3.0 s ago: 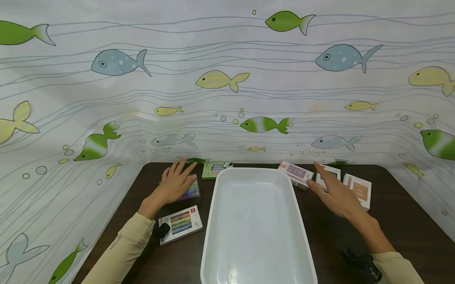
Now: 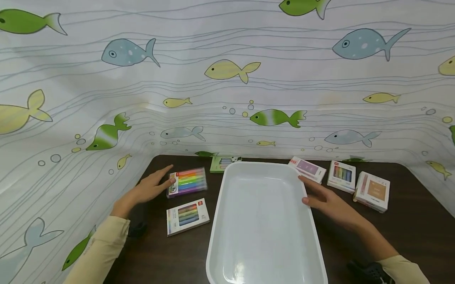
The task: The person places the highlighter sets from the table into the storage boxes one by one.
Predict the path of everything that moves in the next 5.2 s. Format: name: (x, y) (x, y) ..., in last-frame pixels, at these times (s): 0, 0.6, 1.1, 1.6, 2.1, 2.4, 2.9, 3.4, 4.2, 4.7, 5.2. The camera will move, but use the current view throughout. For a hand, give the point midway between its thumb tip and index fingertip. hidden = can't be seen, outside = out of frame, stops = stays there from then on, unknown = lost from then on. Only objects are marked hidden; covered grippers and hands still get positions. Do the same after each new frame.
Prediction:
left hand: (168, 173) (166, 176) (165, 178) (167, 181) (167, 181) (166, 182) (167, 182) (169, 180) (168, 180) (168, 177) (167, 173)

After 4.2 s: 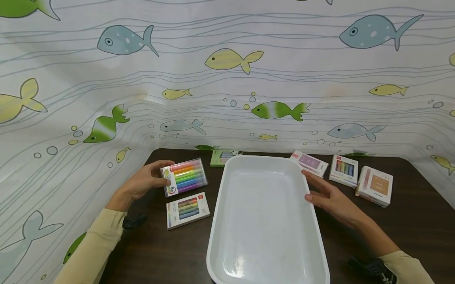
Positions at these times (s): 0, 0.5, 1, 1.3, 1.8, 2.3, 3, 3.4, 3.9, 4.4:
clear pack of rainbow highlighters: (184, 177) (185, 176) (183, 173) (185, 170) (187, 167) (193, 167) (204, 174) (213, 179) (222, 189) (233, 205)
left hand: (168, 174) (168, 171) (166, 167) (166, 165) (167, 161) (173, 162) (184, 167) (192, 172) (202, 180) (215, 192)

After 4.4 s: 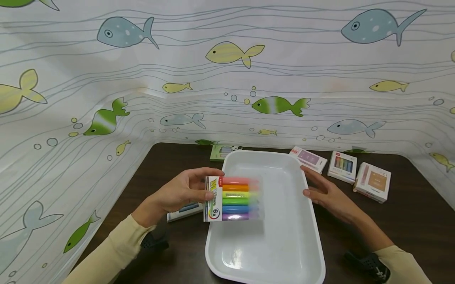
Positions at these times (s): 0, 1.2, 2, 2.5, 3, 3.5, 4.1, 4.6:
clear pack of rainbow highlighters: (232, 199) (259, 243) (263, 243) stops
left hand: (214, 186) (243, 226) (238, 209) (232, 195) (226, 190) (220, 185) (205, 178) (190, 185)

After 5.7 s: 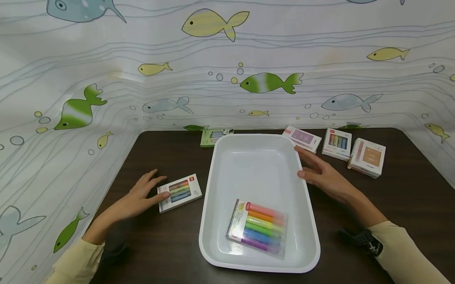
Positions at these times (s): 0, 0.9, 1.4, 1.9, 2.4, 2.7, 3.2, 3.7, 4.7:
white box of pastel highlighters: (179, 192) (178, 191) (179, 189) (179, 191) (179, 192) (180, 193) (180, 194) (176, 190) (187, 162)
left hand: (161, 187) (163, 194) (164, 192) (163, 190) (163, 190) (164, 190) (164, 190) (159, 186) (169, 158)

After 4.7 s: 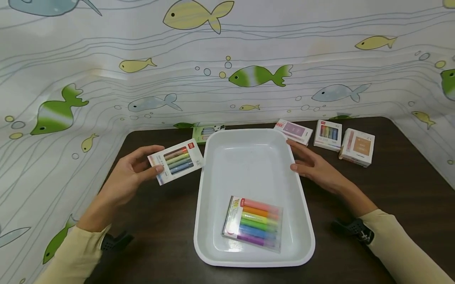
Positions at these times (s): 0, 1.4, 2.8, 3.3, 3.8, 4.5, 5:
white box of pastel highlighters: (176, 162) (221, 169) (251, 196) (255, 192) stops
left hand: (157, 159) (202, 165) (235, 192) (234, 178) (226, 162) (206, 137) (200, 131)

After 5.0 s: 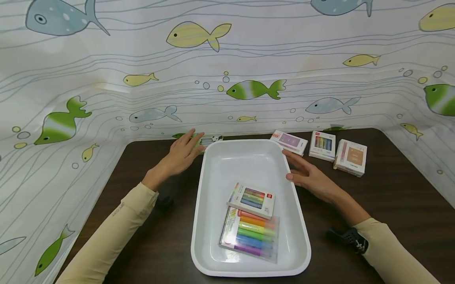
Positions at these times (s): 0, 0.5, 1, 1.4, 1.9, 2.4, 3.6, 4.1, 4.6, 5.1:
green highlighter box with panda picture: (208, 140) (208, 140) (208, 140) (208, 140) (203, 143) (201, 145) (199, 145) (198, 145) (192, 138) (195, 132)
left hand: (198, 140) (196, 143) (197, 148) (198, 149) (198, 150) (196, 151) (193, 151) (193, 149) (183, 141) (186, 136)

